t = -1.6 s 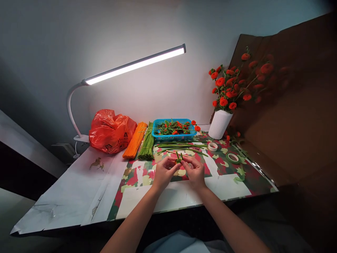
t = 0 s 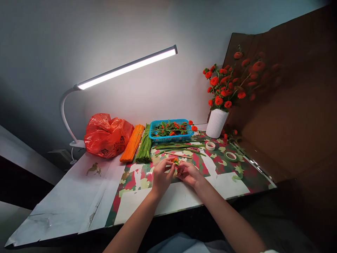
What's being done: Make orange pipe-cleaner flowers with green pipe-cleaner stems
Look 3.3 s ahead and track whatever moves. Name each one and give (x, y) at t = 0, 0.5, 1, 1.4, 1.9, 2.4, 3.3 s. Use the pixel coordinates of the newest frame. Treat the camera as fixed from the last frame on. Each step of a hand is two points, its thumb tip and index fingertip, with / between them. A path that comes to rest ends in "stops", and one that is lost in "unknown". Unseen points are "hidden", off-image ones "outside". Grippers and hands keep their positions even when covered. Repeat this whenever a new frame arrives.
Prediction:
left hand: (174, 165)/(174, 167) (172, 162)/(170, 164) (170, 162)/(169, 164) (170, 164)/(171, 164) (173, 162)/(173, 158) (175, 163)/(177, 160) (178, 169)/(177, 165)
right hand: (176, 164)/(181, 164) (178, 164)/(174, 163) (172, 161)/(173, 165) (170, 165)/(175, 168) (173, 165)/(170, 163) (176, 165)/(176, 164) (179, 167)/(176, 170)

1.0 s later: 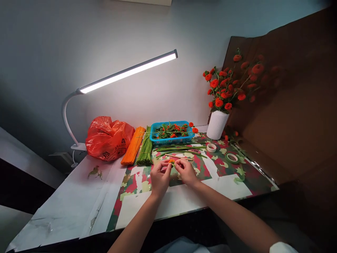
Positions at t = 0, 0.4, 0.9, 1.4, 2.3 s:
left hand: (171, 164)/(170, 166) (171, 166)/(172, 167) (174, 164)/(174, 160) (176, 165)/(178, 162) (179, 171)/(178, 167)
right hand: (173, 163)/(174, 167) (171, 167)/(176, 170) (174, 167)/(171, 165) (177, 167)/(177, 166) (180, 170)/(177, 172)

